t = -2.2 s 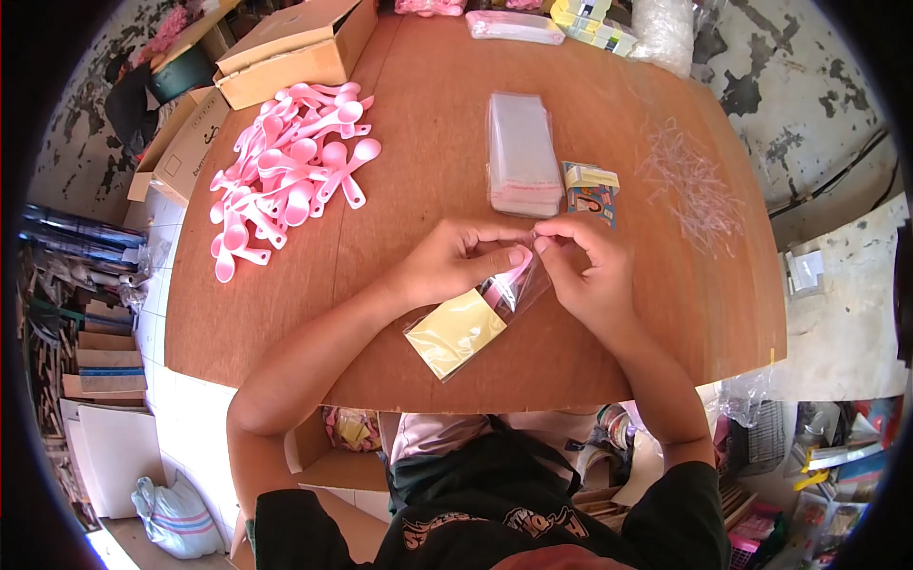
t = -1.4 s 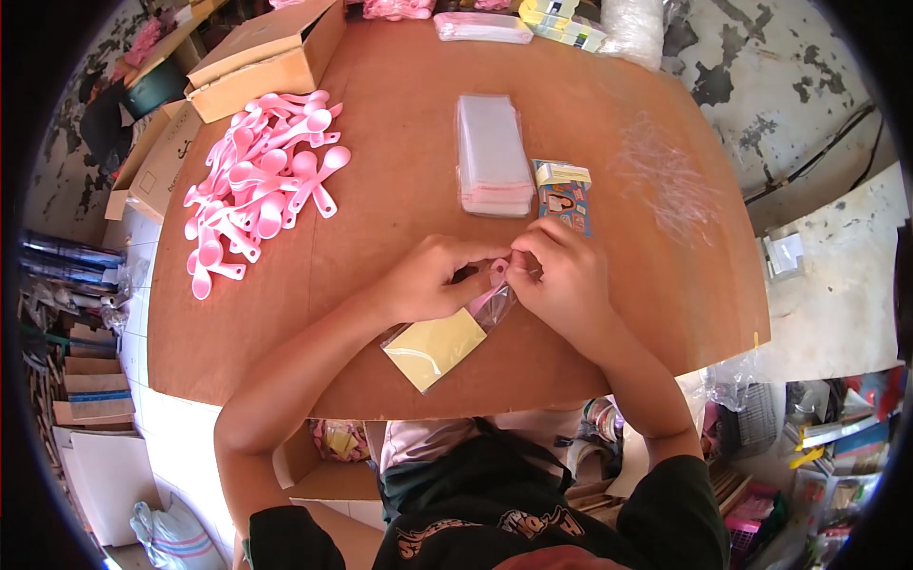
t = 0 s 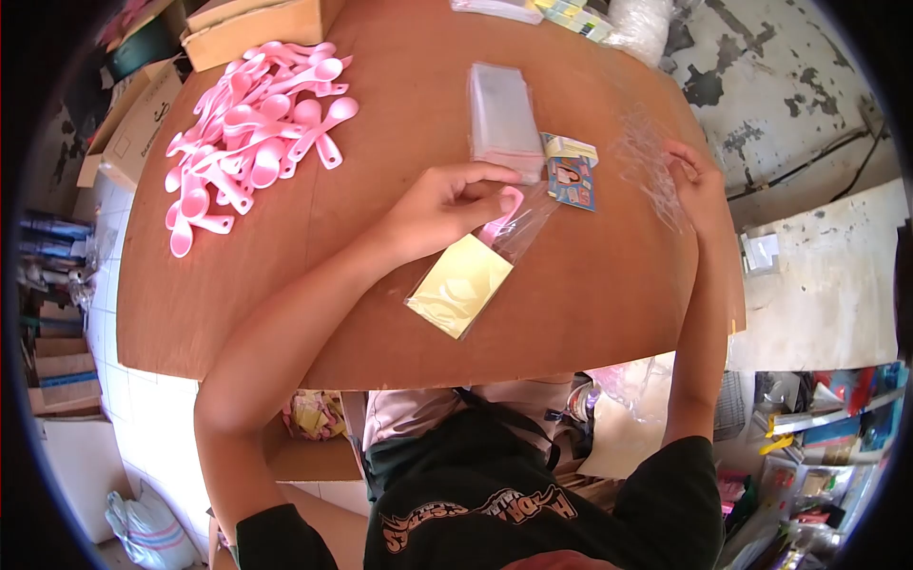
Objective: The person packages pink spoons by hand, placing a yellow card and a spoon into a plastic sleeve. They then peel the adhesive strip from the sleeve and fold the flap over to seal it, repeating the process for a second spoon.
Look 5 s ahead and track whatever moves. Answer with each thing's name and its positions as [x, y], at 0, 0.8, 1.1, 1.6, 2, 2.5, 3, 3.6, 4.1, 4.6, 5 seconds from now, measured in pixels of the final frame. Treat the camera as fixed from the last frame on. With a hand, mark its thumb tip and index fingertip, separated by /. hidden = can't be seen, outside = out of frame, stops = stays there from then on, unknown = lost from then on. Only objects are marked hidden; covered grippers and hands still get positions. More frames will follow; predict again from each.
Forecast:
clear sleeve with yellow card and pink spoon: [475, 268] [506, 232] [572, 195] [530, 198] [514, 227] [516, 233] [510, 237] [515, 230] [364, 462] hidden hidden
left hand: [514, 200]/[518, 182] [508, 189]/[516, 167] [491, 167]/[521, 175] [519, 237]/[526, 205] [503, 183]/[515, 182] [492, 177]/[506, 176] [478, 183]/[499, 183] [501, 199]/[510, 169] [364, 471]/[369, 450] [522, 426]/[545, 404] [492, 177]/[508, 158]
right hand: [672, 163]/[665, 147] [555, 163]/[547, 159] [623, 150]/[617, 139] [583, 138]/[561, 121] [535, 195]/[522, 188] [554, 189]/[541, 182] [551, 201]/[538, 196] [545, 210]/[546, 189] [562, 196]/[567, 175] [514, 193]/[538, 151] [539, 188]/[554, 149]

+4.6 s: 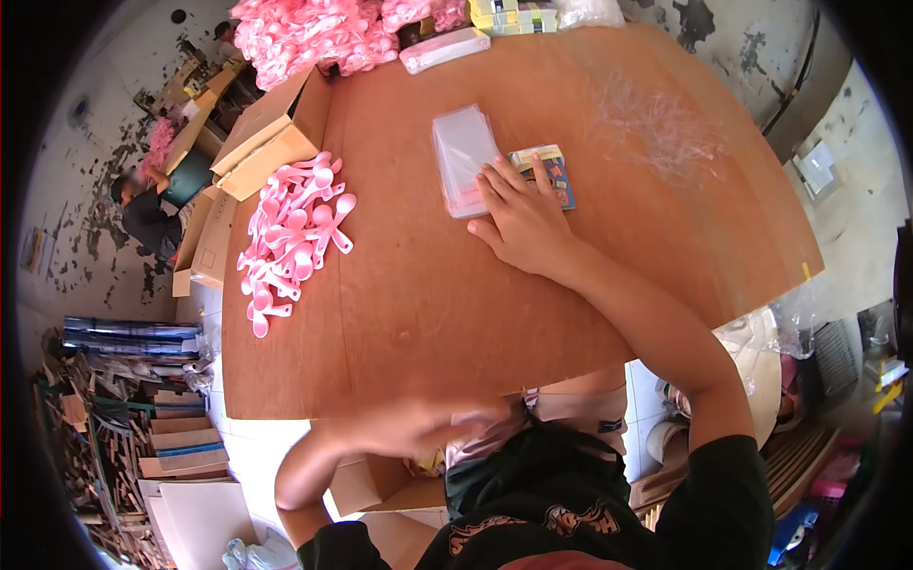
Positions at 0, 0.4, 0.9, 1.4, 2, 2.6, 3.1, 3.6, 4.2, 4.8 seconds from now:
clear plastic sleeve: [466, 157] [467, 151] [465, 157] [475, 153] [446, 201] [442, 191] [445, 211] [441, 217] [451, 224] [462, 238]
yellow card: hidden hidden hidden [514, 169] [523, 189] [503, 167] [487, 183] [475, 198] [474, 202] [466, 219]
left hand: [476, 429]/[500, 409] [440, 223]/[447, 201] [455, 226]/[453, 191] [454, 222]/[452, 191] [431, 206]/[427, 191] [413, 191]/[403, 169] [447, 222]/[447, 187] [446, 225]/[448, 186] [444, 223]/[443, 181] [447, 230]/[446, 187]
right hand: [475, 225]/[485, 179] [489, 214]/[489, 173] [478, 230]/[476, 186] [484, 213]/[484, 166] [547, 197]/[520, 175] [527, 155]/[522, 145] [520, 172]/[526, 164] [508, 182]/[515, 172] [505, 185]/[512, 180] [492, 196]/[498, 193]

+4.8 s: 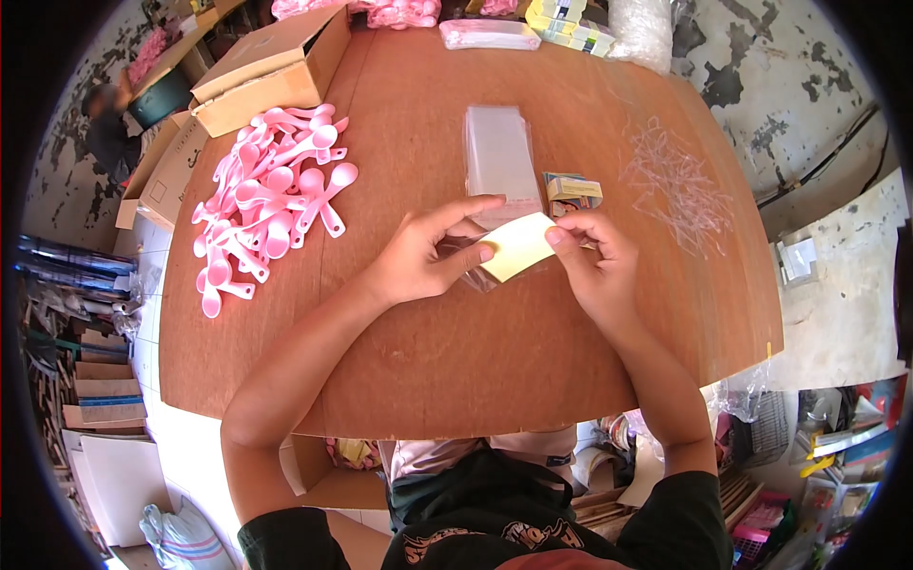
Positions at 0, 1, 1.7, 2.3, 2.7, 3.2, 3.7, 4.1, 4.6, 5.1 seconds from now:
clear plastic sleeve: [478, 254] [493, 281] [484, 294] [479, 293] [478, 315] [488, 296] [486, 279] [477, 314] [479, 310] [495, 276]
yellow card: [516, 247] [488, 290] [484, 303] [460, 317] [454, 342] [473, 323] [474, 311] [467, 323] [469, 320] [473, 310]
pink plastic spoon: [328, 192] [328, 192] [328, 192] [328, 192] [328, 192] [328, 192] [328, 192] [316, 208] [297, 206] [613, 170]
left hand: [486, 251]/[499, 201] [510, 260]/[516, 221] [514, 256]/[523, 222] [511, 243]/[519, 241] [524, 254]/[532, 251] [519, 286]/[528, 248] [509, 271]/[518, 244] [508, 270]/[520, 240] [503, 270]/[512, 248] [513, 271]/[519, 250]
right hand: [554, 231]/[558, 229] [535, 269]/[524, 255] [527, 286]/[509, 259] [515, 301]/[499, 283] [514, 313]/[499, 304] [528, 273]/[514, 262] [523, 225]/[521, 193] [310, 216]/[301, 211] [294, 216]/[276, 204] [629, 167]/[655, 133]

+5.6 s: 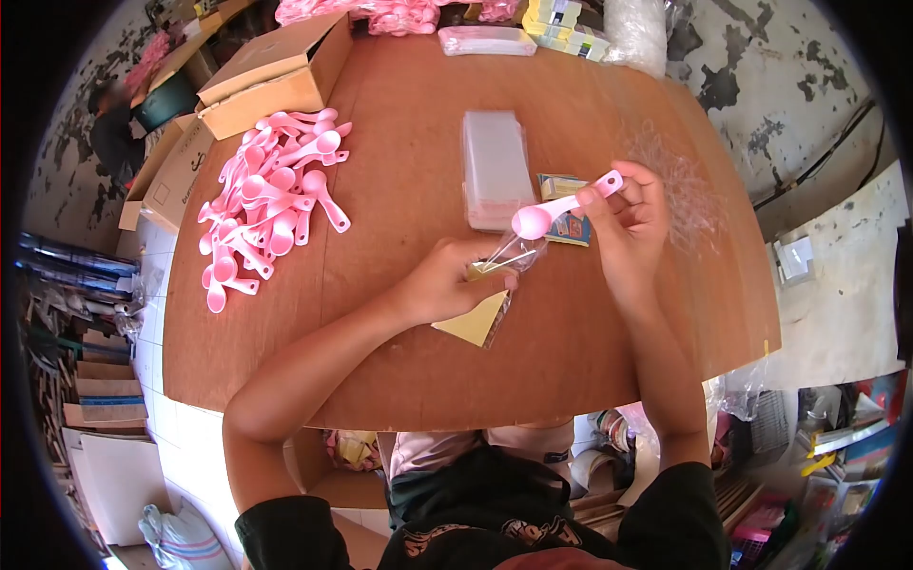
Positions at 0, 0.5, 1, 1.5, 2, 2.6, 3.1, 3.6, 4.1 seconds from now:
clear plastic sleeve: [492, 292] [483, 306] [478, 311] [476, 311] [472, 315] [468, 321] [467, 329] stops
yellow card: [472, 313] [469, 326] [464, 329] [459, 332] [457, 335] [453, 341] [453, 347] stops
pink plastic spoon: [564, 205] [520, 240] [514, 250] [515, 250] [506, 261] [495, 283] [497, 290] [500, 298] [500, 299]
left hand: [518, 282]/[527, 255] [517, 276]/[517, 263] [498, 243]/[511, 257] [497, 243]/[504, 264] [496, 243]/[508, 263] [501, 255]/[516, 243] [502, 271]/[515, 253] [500, 279]/[524, 259] [496, 282]/[528, 259]
right hand: [586, 193]/[614, 163] [554, 218]/[562, 191] [547, 217]/[554, 206] [549, 211]/[555, 206] [526, 230]/[524, 225] [513, 250]/[518, 237] [519, 249]/[521, 240] [529, 255]/[538, 253] [529, 258]/[545, 253]

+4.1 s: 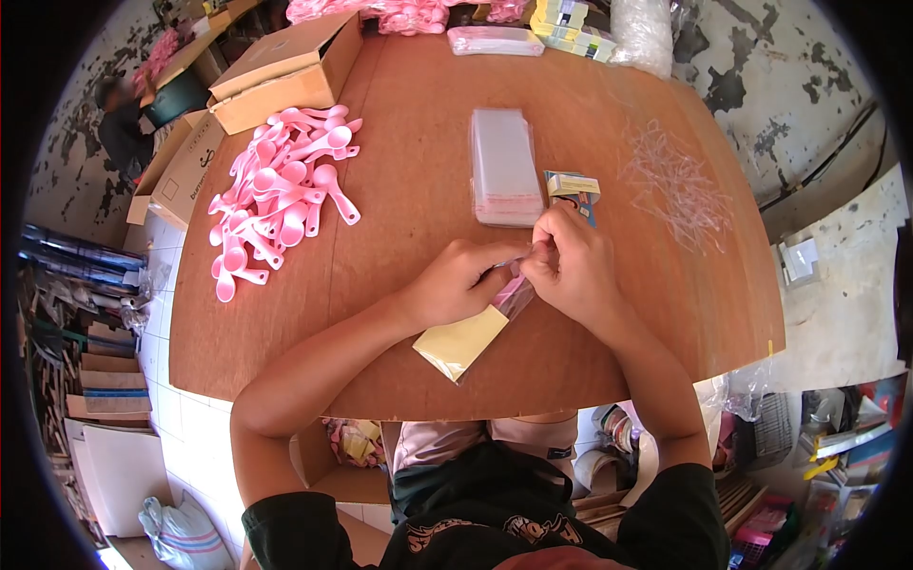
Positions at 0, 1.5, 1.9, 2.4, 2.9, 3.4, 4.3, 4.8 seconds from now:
clear plastic sleeve: [474, 325] [480, 311] [483, 299] [486, 306] [483, 310] [484, 308] [484, 280] [544, 181]
yellow card: [459, 341] [460, 333] [465, 323] [470, 329] [469, 331] [469, 330] [469, 310] [522, 194]
pink plastic spoon: [506, 292] [506, 279] [506, 269] [510, 272] [510, 276] [511, 274] [510, 253] [553, 179]
thin adhesive backing strip: hidden [546, 229] [563, 215] [654, 163] [636, 168] hidden hidden hidden
left hand: [502, 273]/[534, 251] [509, 264]/[530, 239] [505, 248]/[525, 232] [506, 255]/[525, 236] [504, 256]/[527, 240] [506, 256]/[526, 239] [481, 215]/[507, 191] [456, 196]/[502, 193]
right hand: [535, 250]/[550, 245] [554, 224]/[559, 231] [592, 195]/[586, 206] [673, 161]/[668, 165] [634, 183]/[631, 177] [703, 129]/[686, 112] [519, 223]/[516, 220] [606, 141]/[607, 136]

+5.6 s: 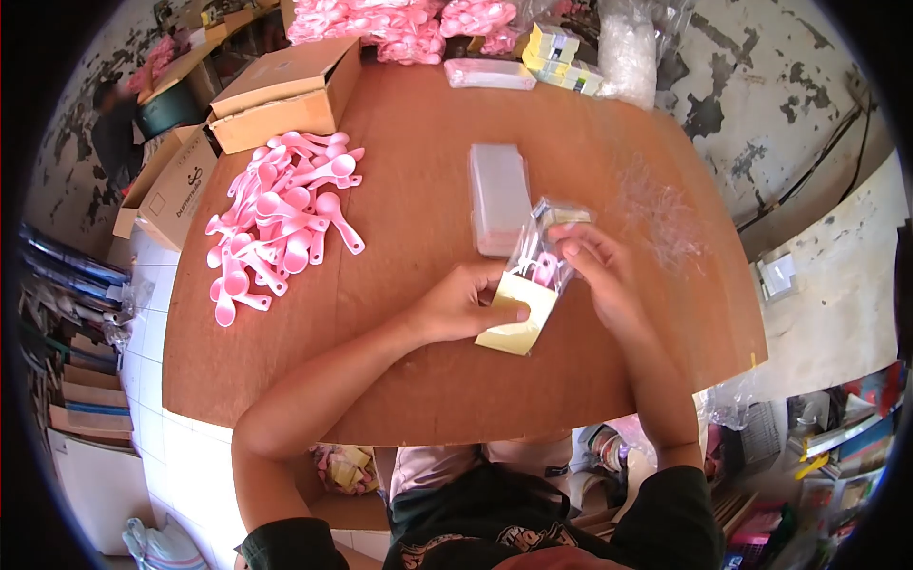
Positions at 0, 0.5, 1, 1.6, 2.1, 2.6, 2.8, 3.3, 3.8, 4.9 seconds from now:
clear plastic sleeve: [528, 285] [521, 308] [523, 329] [522, 328] [525, 326] [529, 321] [517, 324] [527, 311] [530, 301] [523, 309]
yellow card: [516, 315] [520, 338] [525, 360] [523, 361] [524, 361] [527, 345] [513, 347] [523, 336] [528, 323] [522, 324]
pink plastic spoon: [544, 271] [527, 290] [523, 310] [526, 311] [530, 314] [539, 298] [528, 298] [534, 286] [536, 276] [526, 274]
left hand: [526, 317]/[537, 291] [508, 268]/[515, 270] [497, 260]/[502, 252] [502, 264]/[504, 256] [498, 255]/[499, 258] [512, 281]/[516, 272] [508, 277]/[512, 270] [513, 288]/[513, 279] [511, 276]/[513, 271] [495, 264]/[507, 257]
right hand: [564, 245]/[553, 240] [538, 276]/[530, 272] [531, 285]/[524, 285] [541, 269]/[534, 272] [544, 269]/[539, 272] [556, 262]/[547, 260] [540, 275]/[533, 270] [565, 255]/[558, 253] [556, 260]/[545, 260] [556, 266]/[547, 266]

